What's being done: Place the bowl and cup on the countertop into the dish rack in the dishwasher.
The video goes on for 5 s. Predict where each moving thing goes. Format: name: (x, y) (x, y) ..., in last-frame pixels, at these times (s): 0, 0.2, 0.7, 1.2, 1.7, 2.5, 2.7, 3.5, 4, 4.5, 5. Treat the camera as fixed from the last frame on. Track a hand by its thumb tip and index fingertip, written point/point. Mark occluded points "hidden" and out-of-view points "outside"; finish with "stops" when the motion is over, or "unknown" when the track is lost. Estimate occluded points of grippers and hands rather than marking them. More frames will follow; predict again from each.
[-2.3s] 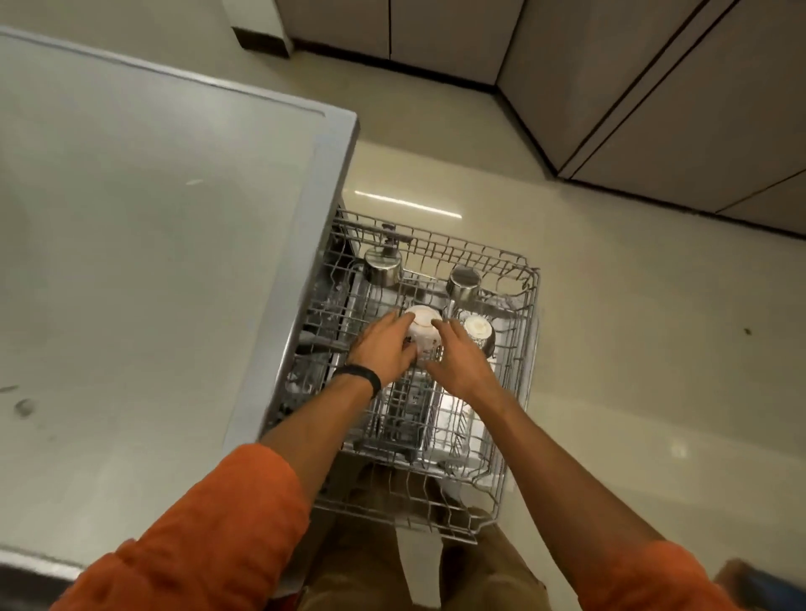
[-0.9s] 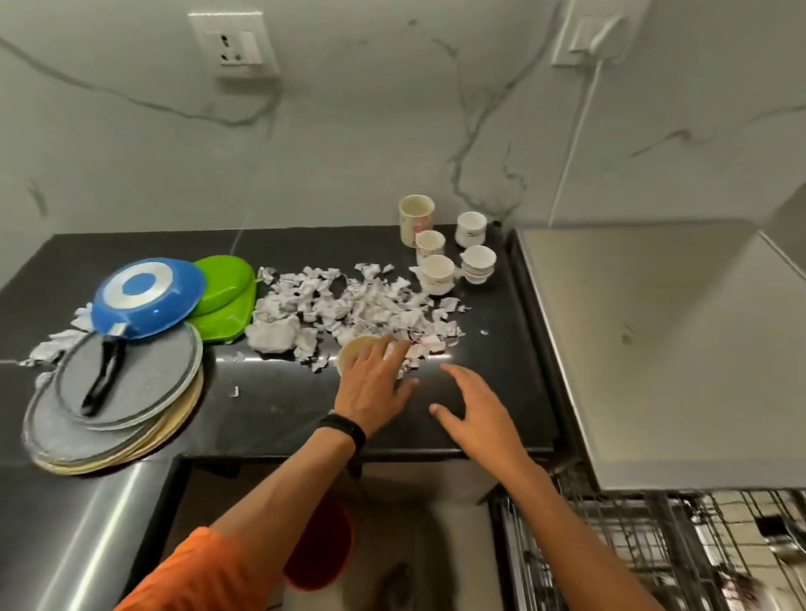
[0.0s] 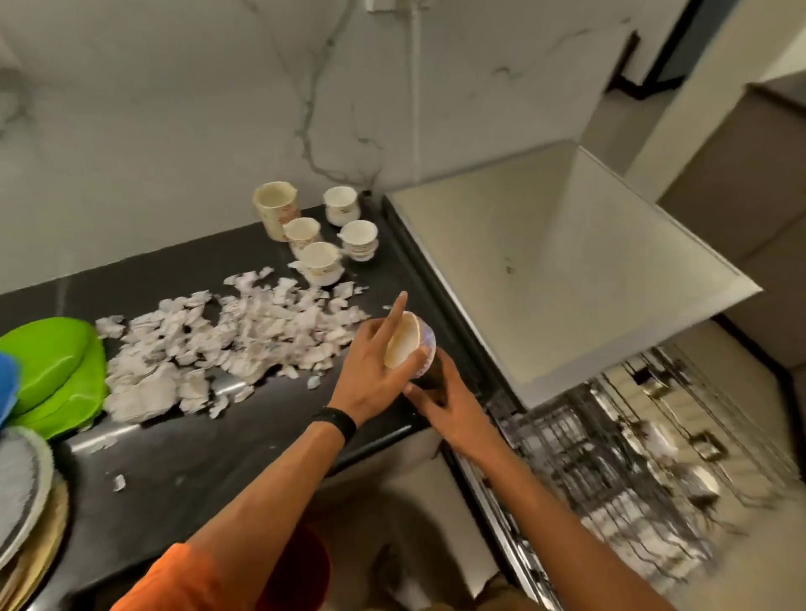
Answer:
bowl with blue-purple pattern: (411, 345) (519, 353) (682, 409) (647, 410) (615, 397) (622, 395) (615, 395) stops
small white teacup: (320, 263) (320, 263) (320, 263) (320, 263) (320, 263) (320, 263) (320, 263) (320, 263) (320, 263) (324, 258) (463, 273)
left hand: (424, 349)/(402, 294) (545, 357)/(534, 311) (716, 411)/(692, 386) (678, 419)/(670, 395) (626, 408)/(624, 386) (631, 405)/(637, 383) (663, 407)/(664, 384) (547, 326)/(536, 301) (358, 285)/(348, 264) (342, 264)/(317, 238) (482, 283)/(470, 244)
right hand: (403, 386)/(420, 342) (519, 378)/(532, 346) (702, 421)/(717, 398) (653, 421)/(666, 398) (621, 413)/(640, 393) (630, 413)/(653, 393) (659, 420)/(676, 394) (565, 349)/(565, 315) (404, 331)/(408, 293) (396, 326)/(400, 289) (457, 305)/(492, 257)

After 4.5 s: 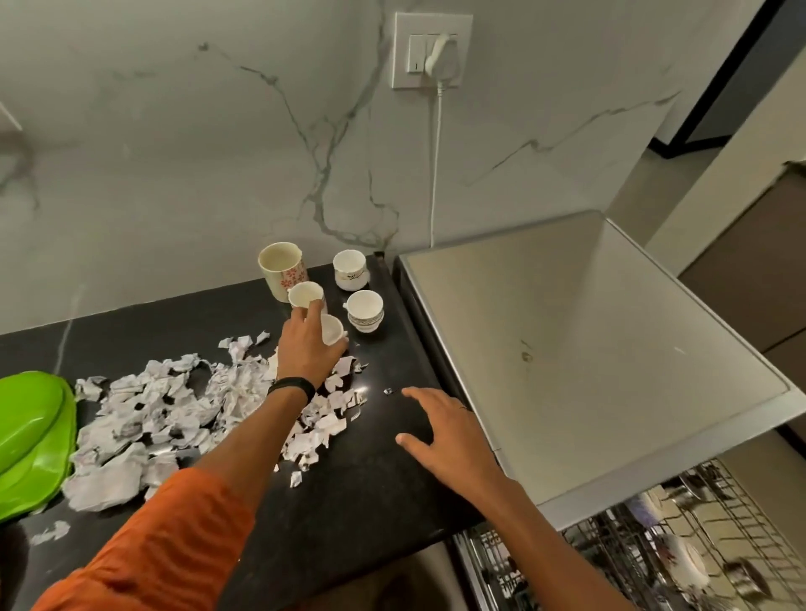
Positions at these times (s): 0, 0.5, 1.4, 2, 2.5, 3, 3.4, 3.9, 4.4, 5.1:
small white teacup: (329, 331) (479, 373) outside outside outside outside outside hidden hidden hidden
left hand: (347, 341)/(324, 310) (499, 391)/(488, 342) outside outside outside outside outside (701, 559)/(712, 536) (547, 436)/(550, 404) (369, 326)/(364, 296)
right hand: (397, 431)/(405, 383) (469, 413)/(512, 360) outside outside outside outside outside (714, 583)/(718, 552) (590, 443)/(590, 414) (390, 367)/(392, 336)

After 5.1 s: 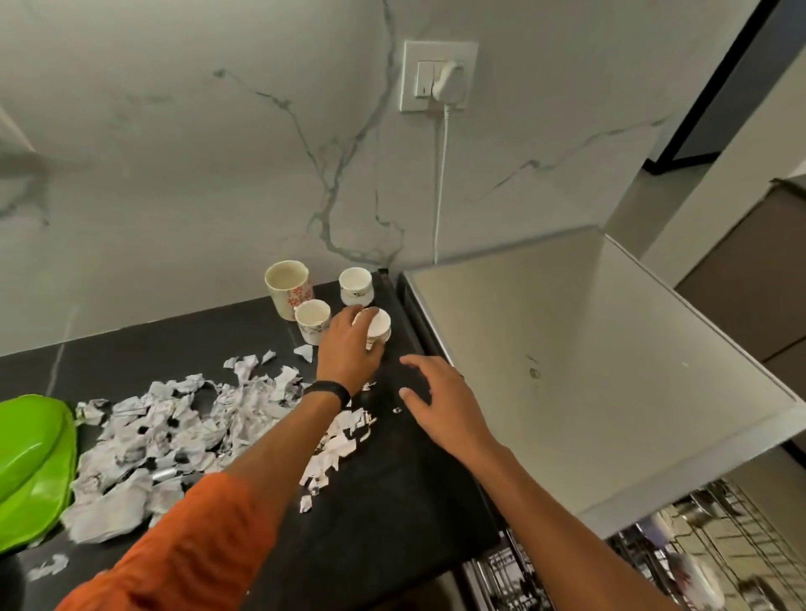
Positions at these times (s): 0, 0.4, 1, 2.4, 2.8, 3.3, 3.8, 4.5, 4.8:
small white teacup: (375, 326) (376, 326) (554, 422) (667, 601) outside outside outside stops
left hand: (378, 344)/(373, 314) (389, 334)/(374, 301) (590, 437)/(574, 394) (665, 594)/(656, 582) (652, 602)/(649, 592) (648, 600)/(648, 591) (706, 599)/(702, 578) (607, 486)/(608, 454) (484, 433)/(483, 395)
right hand: (402, 386)/(403, 355) (417, 411)/(415, 376) (542, 449)/(588, 407) outside/(682, 590) outside/(672, 604) outside/(670, 601) (710, 604)/(703, 585) (649, 484)/(647, 465) (513, 434)/(510, 413)

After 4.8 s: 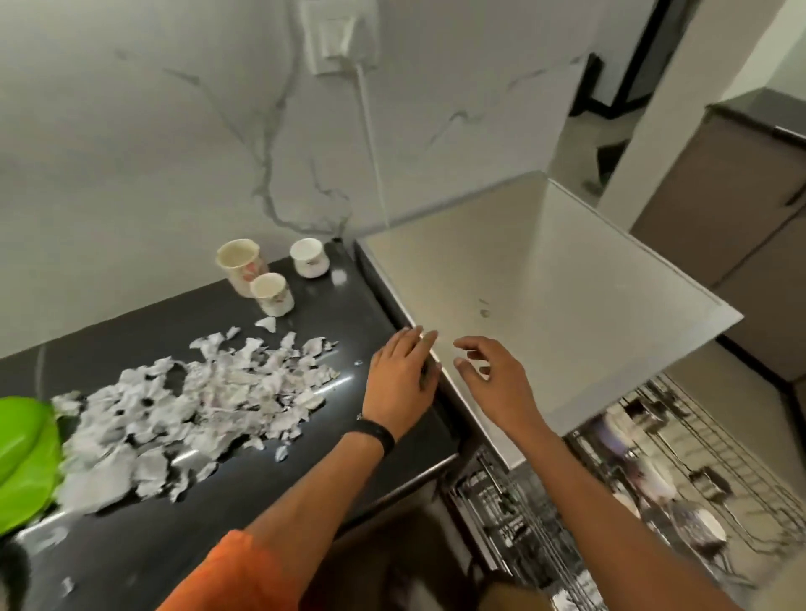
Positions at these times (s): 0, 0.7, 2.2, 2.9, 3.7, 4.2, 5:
small floral cup: (272, 294) (272, 294) (364, 318) (571, 408) (663, 471) (602, 458) (593, 464)
left hand: (433, 365)/(431, 333) (287, 323)/(254, 291) (346, 310)/(333, 301) (594, 428)/(587, 367) (662, 469)/(656, 461) (600, 459)/(595, 455) (590, 466)/(585, 460)
right hand: (458, 362)/(454, 344) (288, 310)/(288, 283) (357, 332)/(378, 297) (560, 428)/(605, 374) (676, 505)/(675, 452) (629, 479)/(614, 446) (615, 467)/(602, 452)

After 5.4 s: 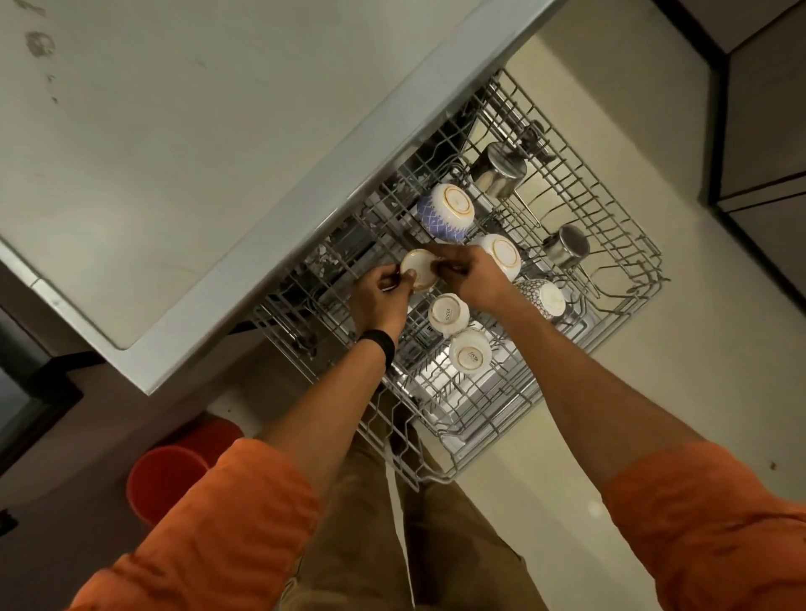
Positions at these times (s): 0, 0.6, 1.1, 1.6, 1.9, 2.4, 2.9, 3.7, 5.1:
left hand: (408, 274)/(402, 270) (411, 283)/(406, 279) (412, 286)/(405, 278) (415, 291)/(410, 252) (212, 280)/(206, 221) outside outside outside outside
right hand: (438, 267)/(427, 249) (437, 275)/(425, 259) (424, 282)/(418, 257) (420, 291)/(419, 242) (269, 285)/(276, 195) outside outside outside outside

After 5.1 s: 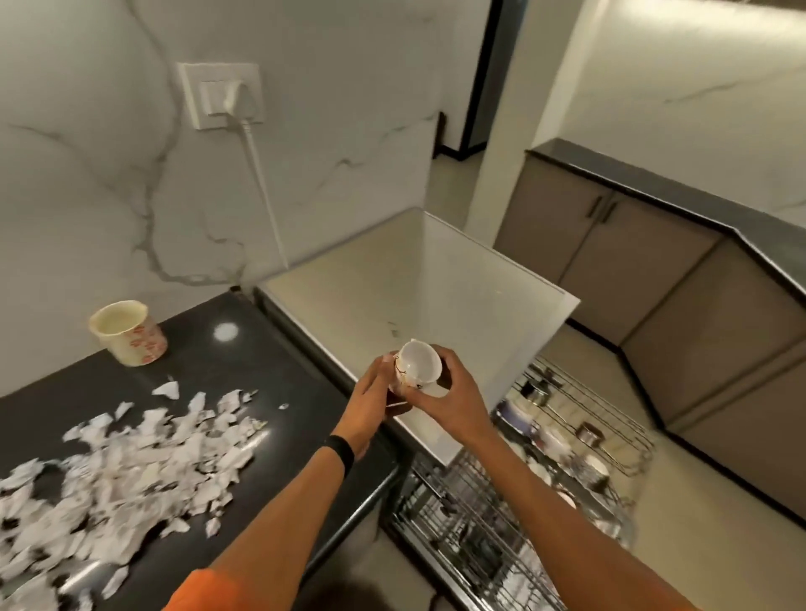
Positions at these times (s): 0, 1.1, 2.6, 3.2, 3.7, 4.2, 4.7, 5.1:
small white teacup: (417, 365) (535, 414) (484, 424) (487, 429) (489, 432) (489, 432) hidden hidden
left hand: (389, 358)/(407, 357) (555, 413)/(527, 399) (483, 424)/(476, 420) (486, 435)/(481, 428) (521, 421)/(509, 412) (470, 384)/(460, 369) (265, 408)/(242, 385) (137, 409)/(108, 392)
right hand: (397, 389)/(422, 349) (549, 416)/(539, 406) (496, 424)/(483, 412) (495, 427)/(485, 418) (528, 423)/(518, 413) (499, 373)/(491, 363) (283, 399)/(282, 364) (148, 374)/(161, 330)

